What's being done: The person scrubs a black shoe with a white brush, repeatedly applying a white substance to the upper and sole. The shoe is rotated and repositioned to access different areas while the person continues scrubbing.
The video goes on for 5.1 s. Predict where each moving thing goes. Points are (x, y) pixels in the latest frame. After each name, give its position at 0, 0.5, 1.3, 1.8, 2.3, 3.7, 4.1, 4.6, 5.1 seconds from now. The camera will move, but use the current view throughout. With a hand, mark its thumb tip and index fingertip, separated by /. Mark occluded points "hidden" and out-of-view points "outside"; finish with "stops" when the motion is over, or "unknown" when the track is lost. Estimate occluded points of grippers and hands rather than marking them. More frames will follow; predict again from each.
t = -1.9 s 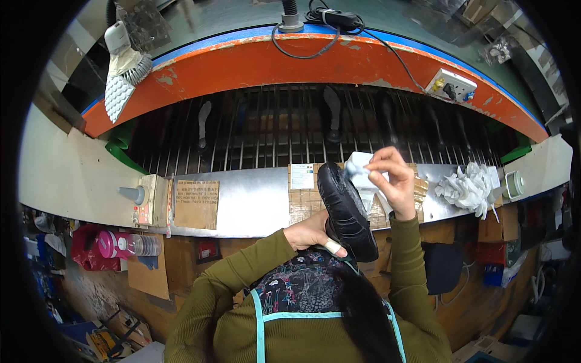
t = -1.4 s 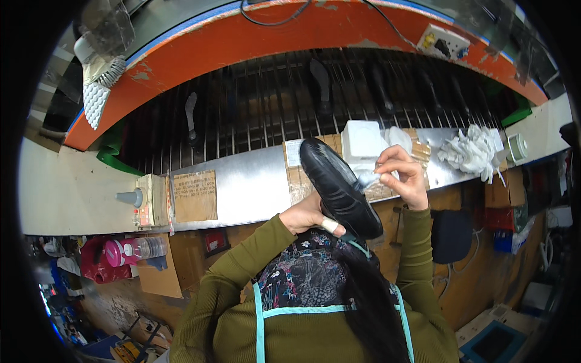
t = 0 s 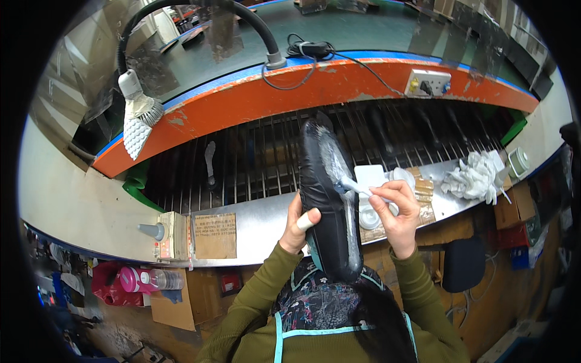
black shoe on teal last: (330, 200) (310, 198) (300, 191) (296, 209) (293, 212) (260, 214) (263, 208) (277, 212) (285, 227)
small white brush: (359, 188) (336, 143) (338, 156) (338, 174) (337, 198) (325, 220) (330, 228) (337, 226) (332, 219)
left hand: (316, 213)/(321, 185) (322, 224)/(318, 186) (309, 209)/(313, 178) (301, 200)/(310, 179) (294, 200)/(304, 186) (269, 198)/(273, 184) (266, 188)/(271, 179) (275, 180)/(290, 181) (289, 191)/(313, 195)
right hand: (370, 197)/(372, 189) (351, 156)/(353, 148) (352, 160)/(353, 151) (351, 177)/(352, 168) (352, 195)/(352, 185) (339, 221)/(336, 213) (344, 230)/(342, 222) (350, 229)/(348, 221) (339, 220)/(336, 212)

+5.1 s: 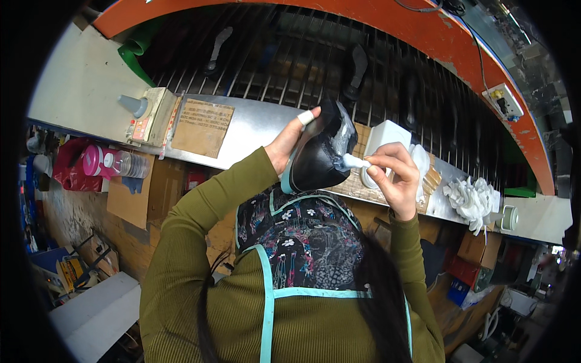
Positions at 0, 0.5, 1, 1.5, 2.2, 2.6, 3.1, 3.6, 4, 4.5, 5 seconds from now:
black shoe on teal last: (321, 150) (321, 167) (321, 161) (309, 76) (281, 61) (284, 47) stops
black shoe on teal last: (410, 98) (410, 98) (410, 98) (410, 98) (410, 98) (410, 98) (409, 94) (369, 152) (307, 144) (267, 97) (397, 152)
small white brush: (359, 162) (338, 152) (340, 153) (325, 115) (350, 108) (366, 116) (393, 130) (428, 153) (386, 188) (376, 184) (411, 164)
left hand: (318, 108)/(342, 125) (319, 164)/(347, 181) (315, 169)/(340, 195) (277, 77)/(310, 91) (266, 72)/(282, 71) (255, 91)/(263, 95) (273, 138)/(286, 142) (317, 164)/(354, 152) (282, 187)/(290, 106) (326, 143)/(246, 54) (360, 142)/(359, 122)
right hand: (366, 168)/(367, 158) (348, 153)/(342, 142) (355, 144)/(347, 135) (344, 127)/(346, 120) (353, 116)/(346, 124) (372, 101)/(389, 107) (407, 100)/(425, 98) (400, 185)/(408, 166) (391, 196)/(391, 197) (384, 191)/(383, 193) (416, 183)/(422, 179)

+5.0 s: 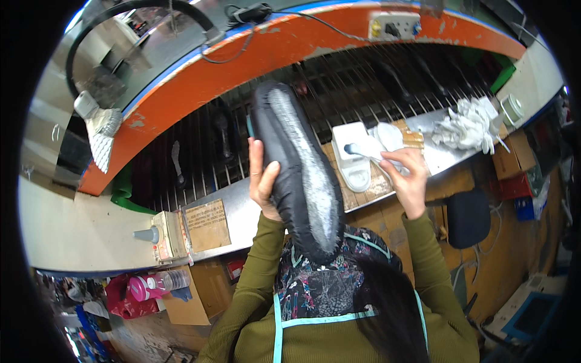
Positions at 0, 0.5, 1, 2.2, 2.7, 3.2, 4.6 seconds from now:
black shoe on teal last: (298, 171) (272, 189) (245, 204) (272, 162) (270, 174) (261, 180) (285, 178)
small white brush: (366, 152) (331, 140) (302, 101) (329, 148) (336, 185) (326, 172) (342, 195)
left hand: (298, 173)/(276, 163) (307, 178)/(295, 178) (294, 188)/(281, 189) (283, 167)/(274, 163) (295, 176)/(287, 169) (290, 178)/(280, 171) (293, 177)/(284, 152)
right hand: (383, 163)/(384, 156) (346, 154)/(346, 140) (327, 112)/(329, 96) (346, 155)/(344, 142) (352, 196)/(350, 187) (345, 177)/(342, 166) (355, 205)/(353, 197)

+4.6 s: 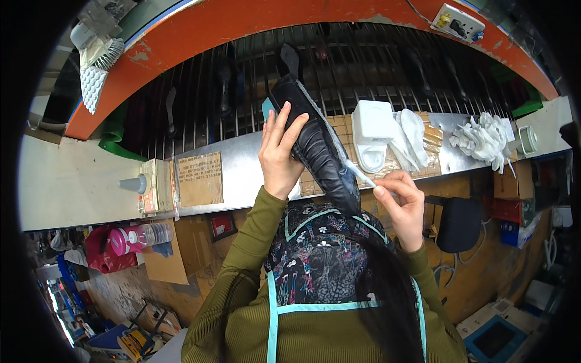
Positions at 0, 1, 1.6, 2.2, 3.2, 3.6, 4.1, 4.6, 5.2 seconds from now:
black shoe on teal last: (315, 147) (306, 139) (323, 145) (342, 148) (349, 167) (349, 169) (285, 153) (253, 165) (330, 146)
small white brush: (362, 176) (362, 172) (371, 159) (361, 126) (358, 127) (362, 136) (388, 165) (384, 164) (366, 144)
left hand: (309, 144)/(308, 115) (300, 136)/(294, 105) (316, 151)/(304, 112) (354, 199)/(354, 157) (354, 214)/(361, 174) (352, 218)/(363, 181) (276, 189)/(278, 143) (200, 155)/(264, 128) (293, 147)/(324, 119)
right hand: (375, 190)/(374, 181) (375, 179)/(375, 170) (379, 166)/(379, 155) (370, 134)/(369, 124) (375, 130)/(373, 120) (377, 138)/(375, 129) (397, 172)/(399, 171) (394, 168)/(393, 173) (387, 159)/(391, 148)

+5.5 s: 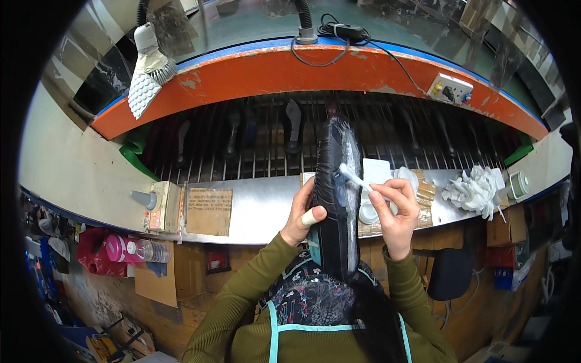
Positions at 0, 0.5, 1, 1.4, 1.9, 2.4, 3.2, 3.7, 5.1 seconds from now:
black shoe on teal last: (338, 198) (328, 196) (328, 188) (326, 189) (322, 199) (312, 210) (308, 201) (311, 187) (337, 236)
small white brush: (357, 180) (353, 138) (352, 159) (350, 173) (346, 167) (333, 199) (338, 213) (350, 225) (339, 221)
left hand: (325, 210)/(332, 174) (316, 211)/(318, 171) (317, 185)/(324, 161) (312, 176)/(323, 163) (299, 180)/(321, 176) (293, 192)/(309, 188) (293, 181)/(304, 174) (296, 164)/(306, 165) (335, 236)/(363, 243)
right hand: (371, 193)/(373, 184) (366, 152)/(370, 143) (365, 168)/(369, 158) (365, 179)/(367, 168) (362, 179)/(364, 173) (349, 212)/(351, 204) (351, 220)/(353, 213) (361, 231)/(363, 223) (349, 216)/(343, 207)

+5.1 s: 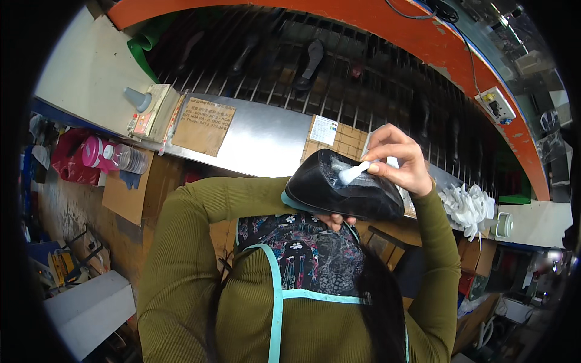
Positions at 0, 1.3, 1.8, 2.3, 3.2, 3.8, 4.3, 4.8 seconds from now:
black shoe on teal last: (343, 188) (300, 131) (316, 117) (349, 136) (337, 139) (328, 135) (309, 130) (274, 116)
small white brush: (355, 172) (380, 189) (374, 190) (401, 122) (386, 112) (349, 135) (356, 198) (369, 181)
left hand: (341, 186)/(366, 204) (283, 96)/(326, 119) (284, 89)/(329, 100) (323, 109)/(357, 119) (306, 113)/(349, 119) (299, 94)/(343, 111) (281, 99)/(322, 112) (251, 97)/(296, 108)
right hand: (368, 170)/(365, 158) (387, 198)/(388, 198) (380, 196)/(378, 200) (419, 147)/(425, 141) (406, 134)/(416, 129) (369, 152)/(375, 145) (367, 210)/(371, 206) (374, 192)/(376, 192)

